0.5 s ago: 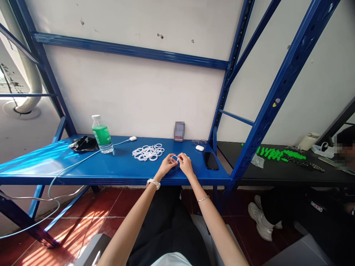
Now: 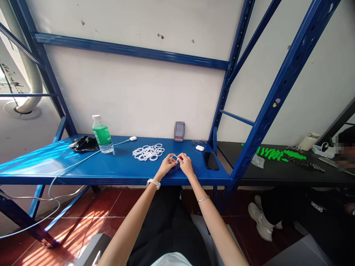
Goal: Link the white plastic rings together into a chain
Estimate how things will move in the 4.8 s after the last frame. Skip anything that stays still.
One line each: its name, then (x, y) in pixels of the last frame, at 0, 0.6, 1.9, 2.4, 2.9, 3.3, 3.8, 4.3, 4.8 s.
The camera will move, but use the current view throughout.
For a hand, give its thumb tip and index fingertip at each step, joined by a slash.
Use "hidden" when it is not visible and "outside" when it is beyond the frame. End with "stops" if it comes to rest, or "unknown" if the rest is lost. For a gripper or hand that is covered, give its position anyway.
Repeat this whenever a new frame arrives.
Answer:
left hand: (179, 162)/(176, 156) (179, 162)/(177, 156) (178, 157)/(179, 157) (174, 153)/(178, 159) (178, 157)/(177, 155) stops

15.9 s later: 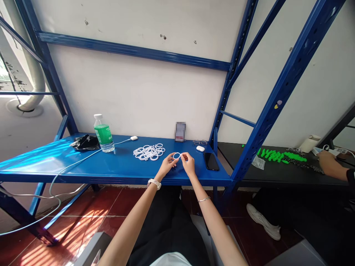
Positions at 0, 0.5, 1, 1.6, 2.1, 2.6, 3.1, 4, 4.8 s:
left hand: (179, 158)/(177, 153) (180, 160)/(178, 157) (180, 161)/(178, 154) (180, 161)/(179, 155) (180, 161)/(179, 155) (180, 161)/(177, 156) (181, 163)/(179, 162) (176, 156)/(176, 163) (180, 160)/(178, 157)

